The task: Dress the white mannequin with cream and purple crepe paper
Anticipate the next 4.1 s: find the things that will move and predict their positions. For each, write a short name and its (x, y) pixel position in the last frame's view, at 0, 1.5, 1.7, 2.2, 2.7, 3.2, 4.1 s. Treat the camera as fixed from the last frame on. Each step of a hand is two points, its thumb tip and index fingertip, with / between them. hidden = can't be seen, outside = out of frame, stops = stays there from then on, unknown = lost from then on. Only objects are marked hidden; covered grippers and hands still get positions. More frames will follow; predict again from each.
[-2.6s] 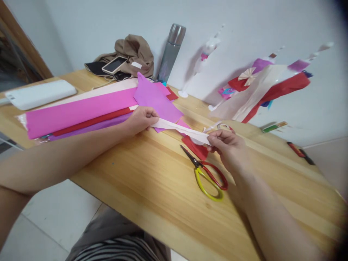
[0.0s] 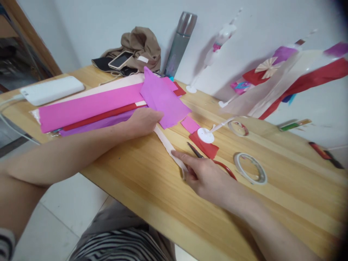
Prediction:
right hand: (187, 171)/(170, 153) (189, 172)/(172, 152) (190, 173)/(172, 153) (187, 176)/(176, 166) (188, 164)/(182, 168) (186, 169)/(180, 172) (182, 171)/(180, 170)

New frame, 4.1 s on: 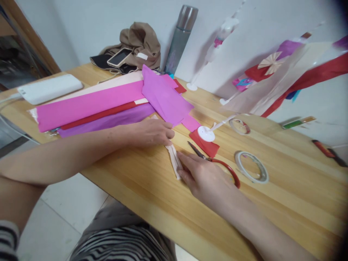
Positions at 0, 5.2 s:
right hand: (182, 169)/(180, 169) (191, 191)/(187, 196)

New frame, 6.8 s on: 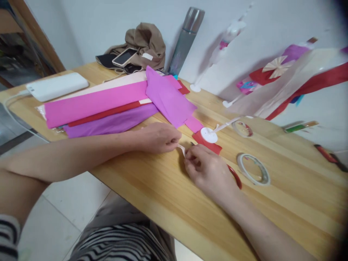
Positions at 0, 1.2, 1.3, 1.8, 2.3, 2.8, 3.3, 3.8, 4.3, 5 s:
cream crepe paper strip: (181, 147) (234, 134) (237, 136) (261, 132) (271, 129) (259, 133) (259, 129) (253, 129) (248, 131) (256, 137)
left hand: (176, 142)/(170, 147) (261, 132)/(246, 139) (260, 135)/(242, 142) (271, 137)/(253, 145) (275, 135)/(251, 149) (259, 138)/(248, 149) (255, 134)/(239, 146) (246, 133)/(232, 144) (242, 136)/(230, 148) (242, 142)/(232, 149)
right hand: (188, 159)/(188, 163) (272, 148)/(273, 117) (267, 144)/(264, 120) (288, 137)/(279, 139) (286, 129)/(290, 134) (283, 125)/(287, 121) (288, 134)/(265, 132) (252, 125)/(256, 135) (244, 131)/(253, 138) (277, 130)/(284, 139)

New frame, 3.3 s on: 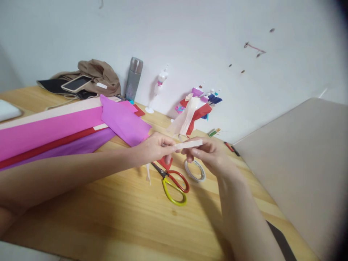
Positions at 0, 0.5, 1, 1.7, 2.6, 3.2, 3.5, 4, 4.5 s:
cream crepe paper strip: (181, 146) (178, 146) (176, 148) (182, 151) (189, 152) (189, 147) (189, 146) (193, 144) (195, 150)
left hand: (180, 149)/(174, 160) (176, 149)/(170, 159) (175, 151)/(169, 162) (175, 156)/(171, 163) (174, 153)/(174, 156) (180, 150)/(171, 155) (176, 149)/(170, 153) (174, 153)/(172, 152) (176, 155)/(168, 157)
right hand: (190, 148)/(185, 147) (173, 145)/(180, 150) (171, 149)/(179, 152) (189, 145)/(195, 150) (207, 151)/(211, 155) (201, 141)/(205, 146) (203, 141)/(206, 145) (210, 140)/(212, 144) (215, 148)/(216, 148)

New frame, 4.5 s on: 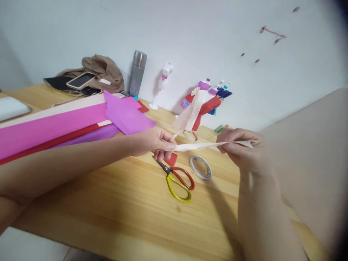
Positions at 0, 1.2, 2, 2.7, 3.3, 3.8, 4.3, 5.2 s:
cream crepe paper strip: (201, 146) (184, 151) (185, 148) (188, 139) (201, 142) (206, 143) (213, 142) (212, 137)
left hand: (181, 152)/(173, 153) (183, 155)/(179, 157) (176, 161)/(173, 161) (175, 153)/(171, 157) (172, 152)/(168, 155) (181, 137)/(163, 152) (174, 149)/(166, 155) (167, 147)/(169, 151)
right hand: (223, 144)/(225, 144) (187, 144)/(194, 149) (194, 139)/(198, 143) (212, 129)/(200, 134) (184, 138)/(175, 145) (177, 145)/(178, 145) (183, 141)/(185, 141) (184, 137)/(187, 140)

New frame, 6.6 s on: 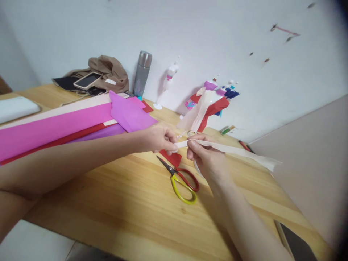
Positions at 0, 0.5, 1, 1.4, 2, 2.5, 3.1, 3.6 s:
cream crepe paper strip: (224, 149) (210, 136) (199, 140) (193, 138) (199, 137) (201, 136) (183, 145) (182, 150)
left hand: (178, 150)/(176, 152) (174, 152)/(172, 151) (185, 151)/(175, 157) (179, 146)/(173, 153) (177, 149)/(175, 150) (170, 148)/(170, 149) (190, 150)/(187, 153) (186, 151)/(178, 158)
right hand: (186, 141)/(189, 142) (196, 133)/(192, 142) (185, 139)/(184, 149) (187, 145)/(181, 144) (190, 137)/(189, 147) (211, 131)/(213, 140) (194, 140)/(194, 144) (191, 151)/(193, 152)

